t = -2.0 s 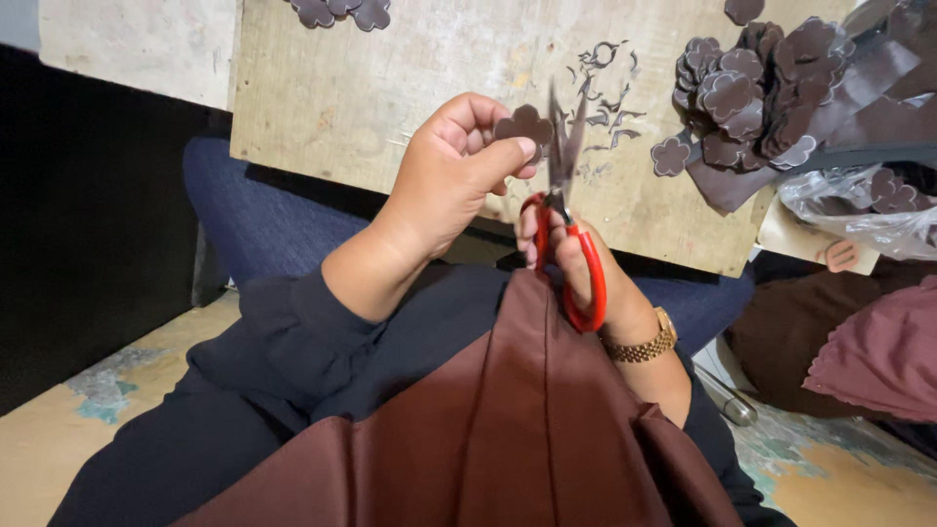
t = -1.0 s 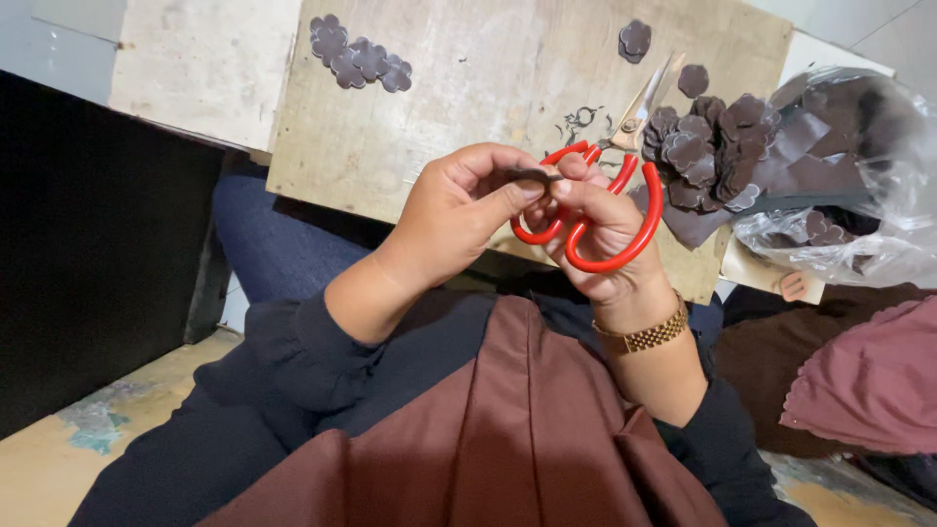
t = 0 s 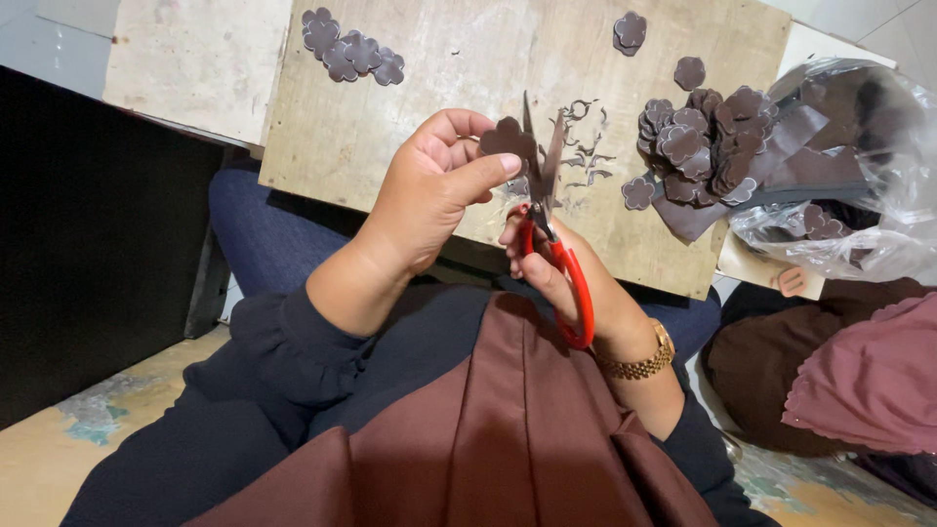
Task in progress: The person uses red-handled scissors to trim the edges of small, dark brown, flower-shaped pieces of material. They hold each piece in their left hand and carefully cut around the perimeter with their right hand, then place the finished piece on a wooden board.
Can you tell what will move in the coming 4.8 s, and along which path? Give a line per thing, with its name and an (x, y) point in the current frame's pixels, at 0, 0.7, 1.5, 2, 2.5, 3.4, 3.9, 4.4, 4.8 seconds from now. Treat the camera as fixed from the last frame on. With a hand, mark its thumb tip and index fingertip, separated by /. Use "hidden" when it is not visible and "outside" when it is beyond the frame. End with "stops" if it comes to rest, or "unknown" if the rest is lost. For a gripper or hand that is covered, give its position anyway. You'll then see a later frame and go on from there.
red-handled scissors: (543, 220) (538, 221) (544, 220) (627, 169) (623, 174) (628, 179) (607, 183) (637, 194) (631, 192)
dark brown flower-shaped piece: (508, 146) (506, 156) (502, 146) (521, 177) (528, 192) (529, 192) (529, 205) (524, 191) (530, 199)
left hand: (509, 159)/(499, 130) (512, 175)/(491, 131) (508, 164)/(496, 132) (522, 195)/(521, 178) (530, 205)/(538, 196) (528, 205)/(529, 198) (529, 217)/(532, 207) (525, 207)/(521, 199) (529, 215)/(525, 207)
right hand: (528, 262)/(506, 223) (532, 255)/(510, 247) (558, 251)/(510, 253) (543, 205)/(568, 192) (556, 210)/(570, 192) (552, 216)/(573, 201) (546, 216)/(561, 205) (546, 220)/(578, 204) (543, 224)/(571, 211)

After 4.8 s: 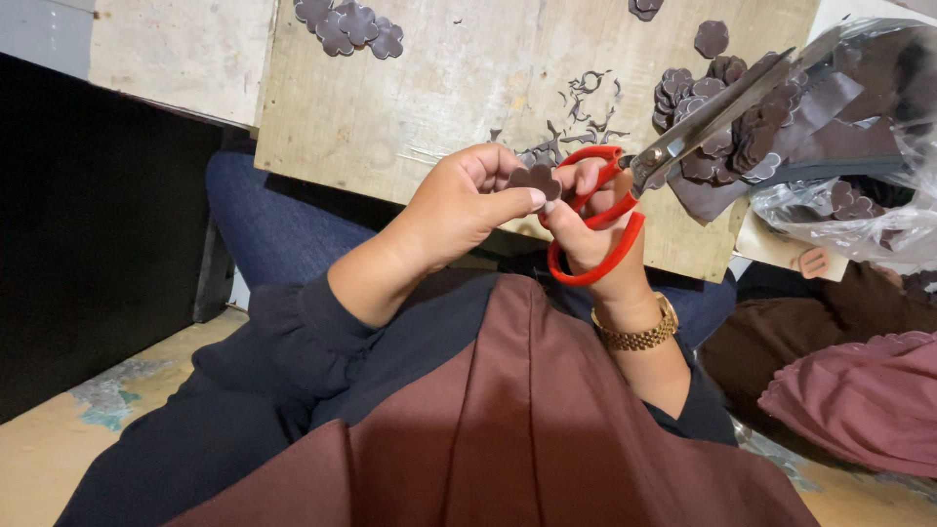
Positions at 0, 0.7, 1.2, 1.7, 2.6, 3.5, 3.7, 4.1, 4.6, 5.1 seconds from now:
red-handled scissors: (641, 168) (644, 170) (614, 172) (619, 208) (713, 216) (718, 223) (721, 225) (759, 171) (750, 130) (812, 134)
dark brown flower-shaped piece: (536, 183) (521, 160) (495, 151) (348, 27) stops
dark brown flower-shaped piece: (654, 169) (654, 169) (654, 169) (654, 169) (654, 169) (661, 174) (663, 161) (695, 153) (688, 104) (694, 134)
left hand: (535, 196)/(531, 188) (516, 167)/(524, 150) (498, 151)/(508, 140) (401, 41)/outside (618, 187)/(607, 72) (645, 186)/(651, 158) (650, 166)/(653, 150) (656, 152)/(673, 140) (632, 89)/(654, 89) (596, 118)/(631, 103)
right hand: (550, 205)/(579, 190) (565, 183)/(587, 181) (572, 193)/(588, 190) (585, 222)/(602, 220) (672, 215)/(663, 225) (671, 202)/(667, 213) (670, 200)/(669, 210) (676, 163)/(704, 171) (677, 134)/(707, 148) (679, 134)/(717, 143)

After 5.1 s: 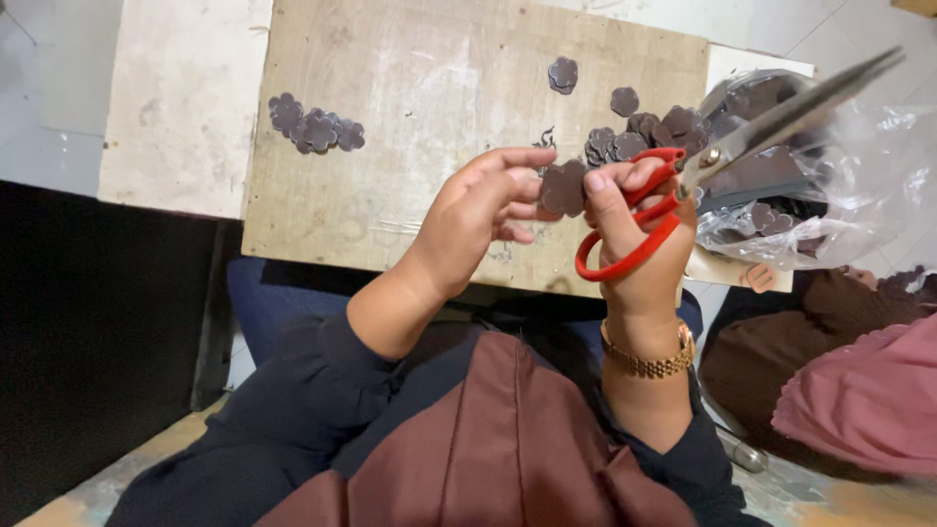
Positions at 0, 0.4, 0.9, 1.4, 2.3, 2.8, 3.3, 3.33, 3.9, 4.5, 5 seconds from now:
red-handled scissors: (694, 170) (584, 195) (552, 233) (536, 241) (535, 243) (534, 245) (527, 247) (527, 247) (538, 242) (527, 245) (525, 246)
dark brown flower-shaped piece: (567, 187) (504, 164) (488, 159) (496, 181) (498, 195) (496, 196) (486, 197) (486, 198) (501, 190) (489, 197) (484, 194)
left hand: (521, 179)/(551, 163) (506, 171)/(506, 167) (493, 168)/(494, 161) (502, 185)/(502, 172) (509, 186)/(502, 197) (508, 186)/(502, 199) (500, 187)/(489, 200) (499, 188)/(489, 200) (505, 187)/(513, 192) (500, 190)/(502, 202) (497, 191)/(501, 200)
right hand: (594, 182)/(625, 185) (545, 219)/(575, 202) (541, 277)/(520, 226) (553, 286)/(500, 237) (545, 281)/(495, 251) (539, 262)/(510, 276) (540, 275)/(512, 285) (540, 275)/(512, 286) (546, 269)/(516, 278) (537, 272)/(499, 264) (536, 269)/(512, 288)

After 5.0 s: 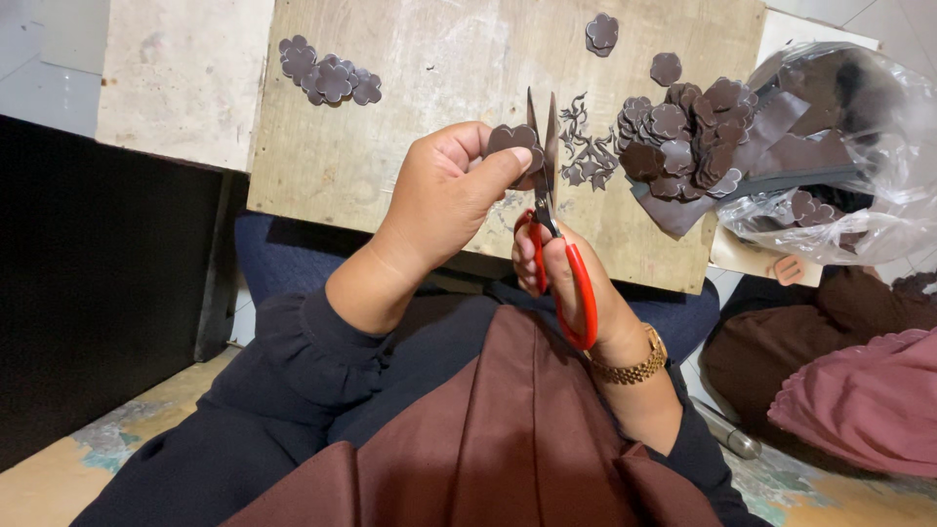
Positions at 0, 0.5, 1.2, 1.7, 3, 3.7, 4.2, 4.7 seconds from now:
red-handled scissors: (546, 217) (542, 220) (550, 216) (547, 217) (542, 222) (540, 226) (536, 233) (532, 231)
left hand: (522, 155)/(525, 165) (515, 157)/(520, 166) (523, 156)/(533, 162) (524, 162)/(527, 174) (519, 162)/(528, 168) (513, 166)/(525, 171) (513, 177)/(515, 183) (510, 174)/(507, 192)
right hand: (557, 241)/(527, 260) (552, 245)/(526, 268) (556, 238)/(530, 260) (557, 241)/(523, 253) (550, 243)/(521, 258) (549, 250)/(521, 265) (549, 261)/(507, 254) (545, 255)/(510, 262)

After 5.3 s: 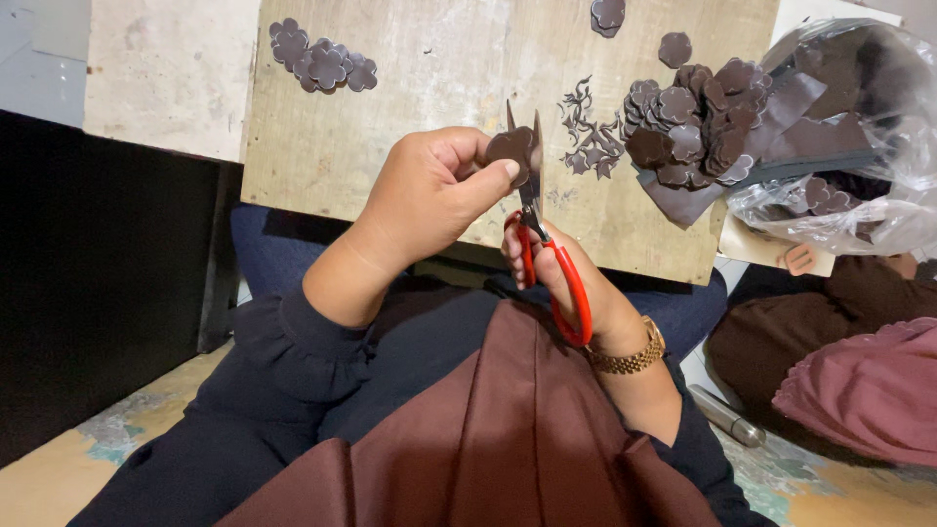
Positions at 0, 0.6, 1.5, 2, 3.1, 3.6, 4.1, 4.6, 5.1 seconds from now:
dark brown flower-shaped piece: (509, 155) (500, 153) (500, 157) (499, 163) (524, 180) (525, 182) (521, 184) (521, 184) (506, 175)
left hand: (510, 166)/(509, 180) (503, 162)/(510, 173) (478, 137)/(481, 173) (508, 166)/(518, 158) (525, 185)/(528, 181) (524, 184)/(529, 183) (519, 179)/(526, 189) stops
right hand: (547, 252)/(507, 251) (543, 245)/(507, 252) (542, 252)/(509, 259) (541, 256)/(501, 254) (557, 270)/(504, 247) (561, 270)/(501, 240) (560, 275)/(499, 225) (555, 278)/(498, 231) (545, 282)/(498, 223)

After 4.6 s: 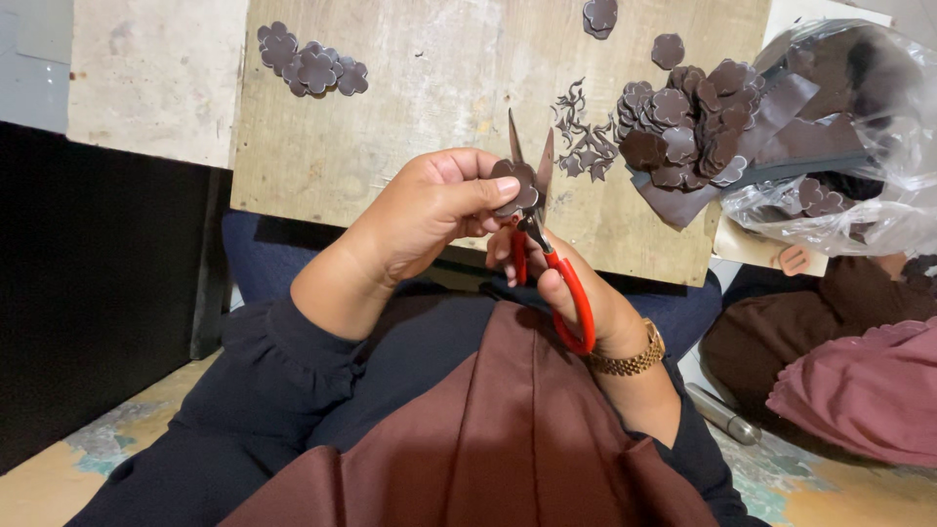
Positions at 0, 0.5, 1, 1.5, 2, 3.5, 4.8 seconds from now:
dark brown flower-shaped piece: (514, 187) (500, 179) (501, 175) (518, 184) (513, 191) (515, 188) (492, 176)
left hand: (509, 182)/(518, 187) (508, 182)/(517, 186) (511, 178)/(521, 182) (520, 182)/(528, 191) (519, 185)/(524, 197) (513, 178)/(525, 190) (496, 165)/(497, 175)
right hand: (550, 283)/(491, 235) (539, 286)/(492, 226) (549, 276)/(493, 232) (552, 278)/(499, 253) (548, 259)/(506, 257) (547, 255)/(508, 261) (531, 249)/(518, 273)

